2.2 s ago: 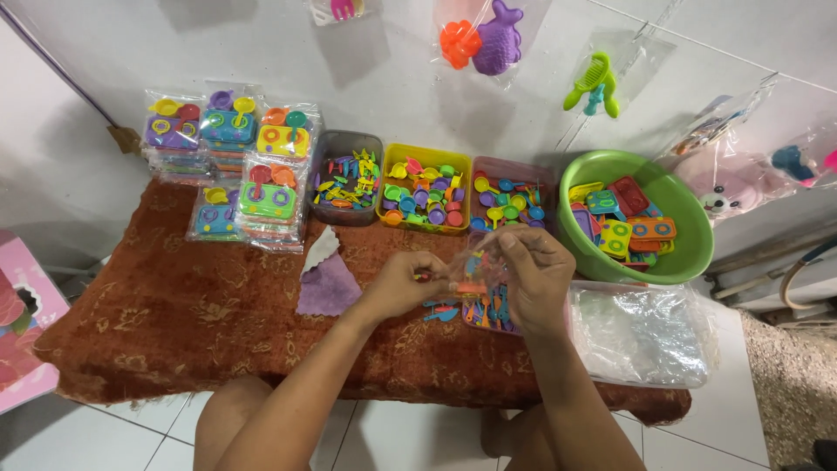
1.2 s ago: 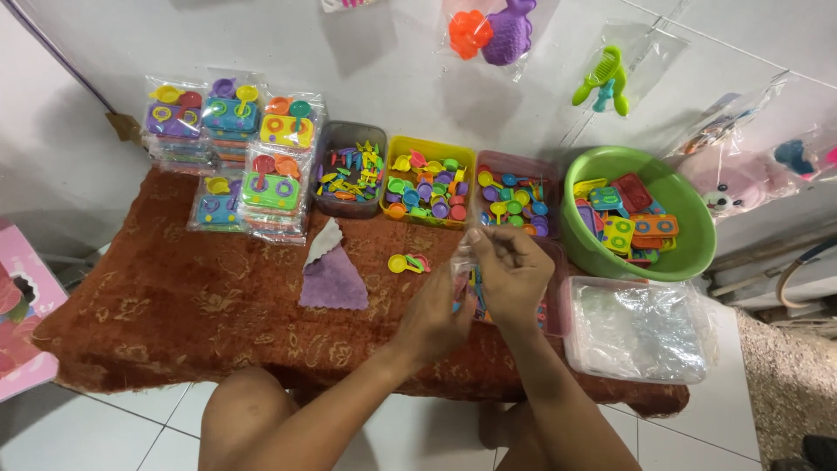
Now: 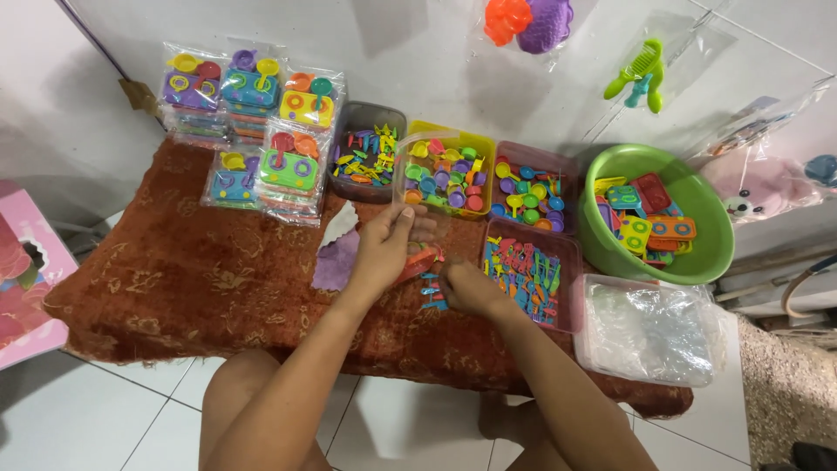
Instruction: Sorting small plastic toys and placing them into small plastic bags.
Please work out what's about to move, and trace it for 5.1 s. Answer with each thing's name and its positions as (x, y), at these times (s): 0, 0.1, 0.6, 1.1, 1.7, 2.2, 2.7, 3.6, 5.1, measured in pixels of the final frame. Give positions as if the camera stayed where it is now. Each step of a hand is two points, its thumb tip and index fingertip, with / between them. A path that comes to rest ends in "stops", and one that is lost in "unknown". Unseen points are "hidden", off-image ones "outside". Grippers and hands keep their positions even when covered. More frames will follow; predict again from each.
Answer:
clear plastic bag: (421, 203) (422, 203) (423, 203) (425, 212) (455, 244) (474, 256) (473, 255) (473, 249) (487, 230)
orange toy stove: (416, 267) (418, 262) (419, 266) (425, 272) (428, 298) (439, 306) (439, 306) (459, 295) (474, 270)
red toy utensil set: (439, 256) (439, 255) (439, 262) (458, 263) (550, 200) (511, 218) (501, 230) (481, 239) (475, 244)
left hand: (408, 213)/(426, 212) (405, 213)/(424, 211) (409, 213)/(428, 212) (413, 211)/(435, 213) (450, 248)/(458, 247) (467, 274)/(472, 271) (467, 271)/(470, 270) (471, 261)/(480, 257) (470, 264)/(473, 242)
right hand: (443, 287)/(447, 290) (445, 280)/(442, 282) (440, 289)/(445, 286) (462, 266)/(455, 264) (548, 215)/(559, 209) (523, 229)/(514, 222) (505, 240)/(505, 235) (490, 234)/(486, 221) (497, 234)/(496, 223)

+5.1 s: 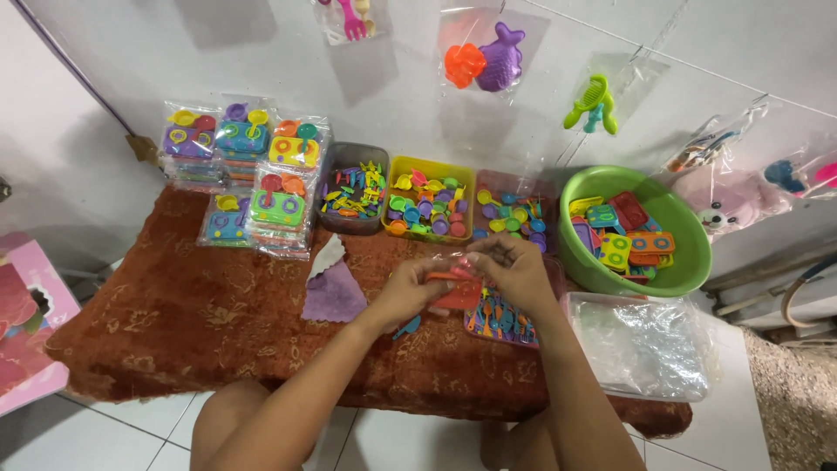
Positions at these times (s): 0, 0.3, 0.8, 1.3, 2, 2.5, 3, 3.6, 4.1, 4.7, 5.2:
clear plastic bag: (464, 255) (463, 226) (471, 186) (471, 171) (475, 173) (480, 186) (475, 195) (479, 201) (479, 200) (472, 216) (470, 209)
orange toy stove: (455, 294) (458, 273) (463, 241) (472, 250) (459, 246) (465, 259) (460, 264) stops
red toy utensil set: (456, 270) (458, 252) (471, 215) (475, 214) (459, 232) (461, 237) (459, 241) (455, 245) (457, 247) stops
left hand: (451, 288)/(454, 268) (450, 265)/(451, 247) (459, 224)/(464, 219) (468, 219)/(477, 212) (445, 245)/(454, 234) (451, 248)/(458, 236) (446, 244)/(456, 237) (451, 251)/(459, 239) (447, 262)/(459, 239) (452, 257)/(462, 245) (453, 258)/(455, 243)
right hand: (472, 258)/(472, 248) (463, 255)/(468, 236) (486, 187)/(488, 206) (489, 186)/(496, 185) (473, 230)/(479, 215) (473, 232)/(480, 216) (471, 231)/(478, 216) (472, 239)/(483, 226) (476, 236)/(482, 220) (468, 257)/(476, 252) (473, 234)/(472, 237)

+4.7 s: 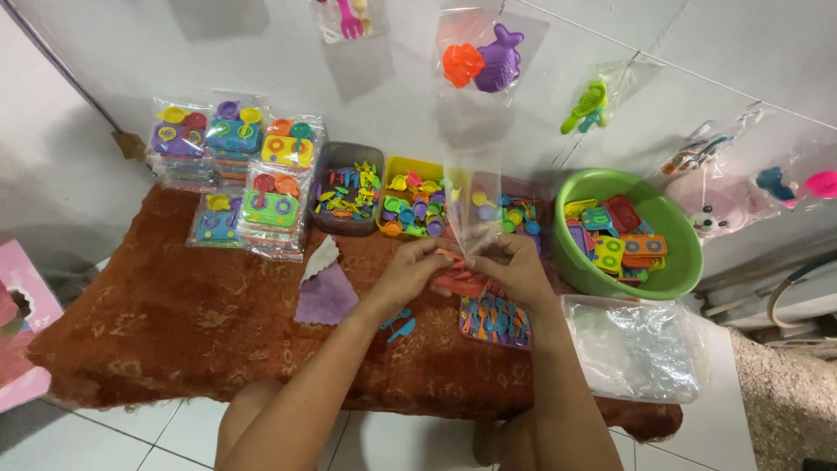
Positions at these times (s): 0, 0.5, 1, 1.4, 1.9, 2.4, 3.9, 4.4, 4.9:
clear plastic bag: (469, 222) (467, 215) (485, 206) (428, 220) (406, 211) (407, 211) (406, 229) (434, 229) (436, 244)
orange toy stove: (459, 281) (460, 275) (464, 272) (421, 266) (396, 268) (395, 267) (396, 281) (425, 291) (425, 303)
red toy utensil set: (452, 259) (455, 258) (455, 263) (423, 257) (398, 259) (398, 258) (400, 270) (414, 283) (427, 296)
green toy utensil set: hidden hidden hidden hidden (410, 284) (410, 284) (466, 240) (430, 246) (457, 245)
left hand: (449, 263)/(459, 250) (450, 263)/(452, 249) (458, 272)/(456, 249) (414, 222)/(418, 216) (389, 214)/(397, 205) (388, 215)/(400, 207) (402, 223)/(409, 220) (437, 242)/(440, 233) (427, 242)/(441, 242)
right hand: (465, 263)/(473, 258) (471, 240)/(470, 243) (483, 235)/(481, 228) (457, 254)/(455, 241) (389, 324)/(377, 313) (390, 322)/(368, 315) (467, 230)/(467, 232) (437, 248)/(437, 241) (462, 251)/(467, 238)

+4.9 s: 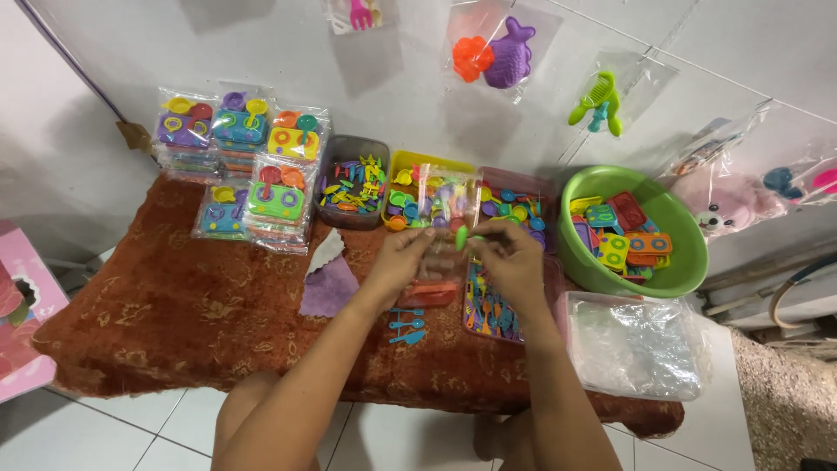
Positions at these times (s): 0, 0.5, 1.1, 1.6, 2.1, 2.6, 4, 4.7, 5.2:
clear plastic bag: (441, 235) (452, 274) (456, 264) (466, 256) (498, 242) (489, 250) (483, 231) (474, 219) (468, 219)
orange toy stove: (429, 294) (423, 313) (435, 308) (443, 314) (459, 302) (463, 302) (462, 281) stops
red toy utensil set: (432, 288) (428, 308) (436, 307) (444, 307) (454, 299) (464, 292) (463, 275) hidden hidden
green toy utensil set: (463, 237) (508, 214) (468, 239) (462, 239) (486, 232) (474, 256) (460, 260) (460, 264) (448, 271)
left hand: (432, 233)/(446, 233) (452, 266)/(459, 264) (458, 266)/(469, 264) (451, 259)/(463, 242) (464, 290)/(475, 264) (451, 296)/(460, 280) (438, 267)/(457, 254) (452, 251)/(460, 252) (449, 242)/(457, 247)
right hand: (467, 243)/(473, 230) (509, 223)/(514, 219) (478, 244)/(480, 235) (484, 229)/(530, 191) (499, 219)/(491, 219) (501, 221)/(491, 212) (467, 246)/(472, 234) (474, 240)/(477, 231) (469, 245)/(472, 233)

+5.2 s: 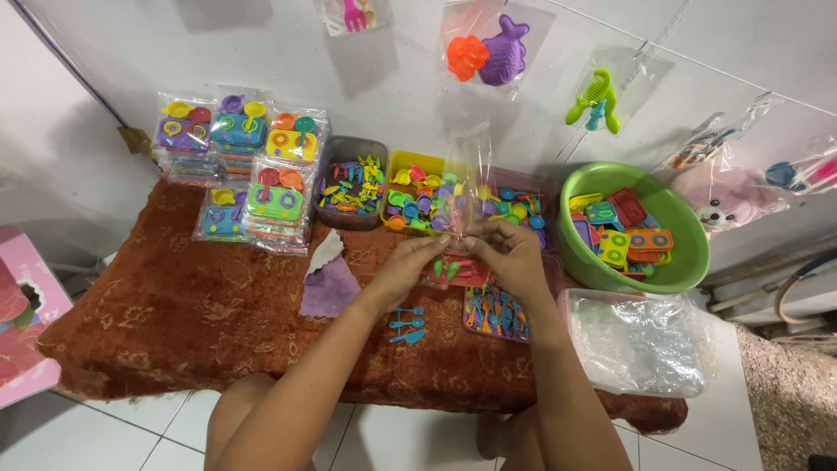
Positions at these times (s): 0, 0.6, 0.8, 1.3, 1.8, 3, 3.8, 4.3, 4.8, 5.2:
clear plastic bag: (466, 216) (431, 231) (406, 195) (394, 197) (401, 200) (408, 212) (410, 220) (407, 223) (442, 263) (463, 266)
orange toy stove: (458, 272) (431, 277) (397, 240) (389, 250) (395, 254) (398, 260) (399, 265) (399, 268) (426, 304) (438, 312)
green toy utensil set: (446, 268) (420, 277) (409, 272) (381, 258) hidden hidden hidden hidden hidden hidden
blue toy utensil set: (407, 324) (407, 324) (407, 324) (407, 324) (406, 339) (421, 330) (432, 335) (436, 298) (458, 251) (496, 225)
left hand: (447, 239)/(456, 245) (422, 211)/(431, 205) (392, 203)/(402, 199) (382, 204)/(392, 199) (390, 210)/(403, 206) (398, 217)/(407, 215) (401, 219)/(411, 217) (400, 223)/(410, 220) (437, 264)/(444, 260) (449, 276)/(458, 274)
right hand: (466, 242)/(469, 230) (438, 248)/(442, 232) (431, 272)/(428, 261) (391, 317)/(384, 300) (397, 311)/(401, 306) (418, 306)/(420, 306) (423, 309)/(430, 311) (443, 287)/(434, 281) (490, 252)/(496, 242) (522, 226)/(534, 217)

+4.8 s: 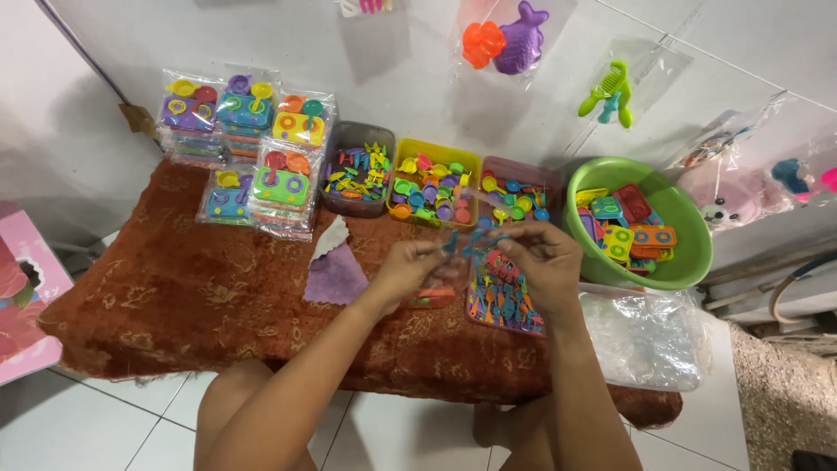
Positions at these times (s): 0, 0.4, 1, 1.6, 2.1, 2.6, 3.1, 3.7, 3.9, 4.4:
clear plastic bag: (451, 255) (472, 259) (472, 257) (467, 259) (462, 260) (460, 257) (457, 256) (456, 252) (457, 253) (483, 260)
orange toy stove: (433, 296) (445, 304) (446, 302) (442, 303) (441, 306) (442, 301) (443, 298) (442, 293) (446, 295) (463, 311)
blue toy utensil set: (471, 243) (509, 219) (491, 227) (481, 236) (475, 236) (468, 239) (456, 244) (452, 245) (455, 244) (487, 240)
left hand: (445, 256)/(452, 253) (457, 269)/(466, 267) (464, 270)/(468, 263) (461, 273)/(464, 267) (463, 273)/(468, 262) (461, 274)/(466, 254) (462, 271)/(463, 252) (456, 265)/(455, 249) (458, 266)/(457, 255) (456, 308)/(472, 292)
right hand: (501, 245)/(508, 236) (534, 220)/(547, 211) (518, 233)/(525, 224) (513, 235)/(518, 225) (506, 233)/(511, 225) (498, 235)/(504, 226) (482, 241)/(487, 230) (462, 246)/(479, 215) (461, 240)/(462, 233) (498, 229)/(497, 223)

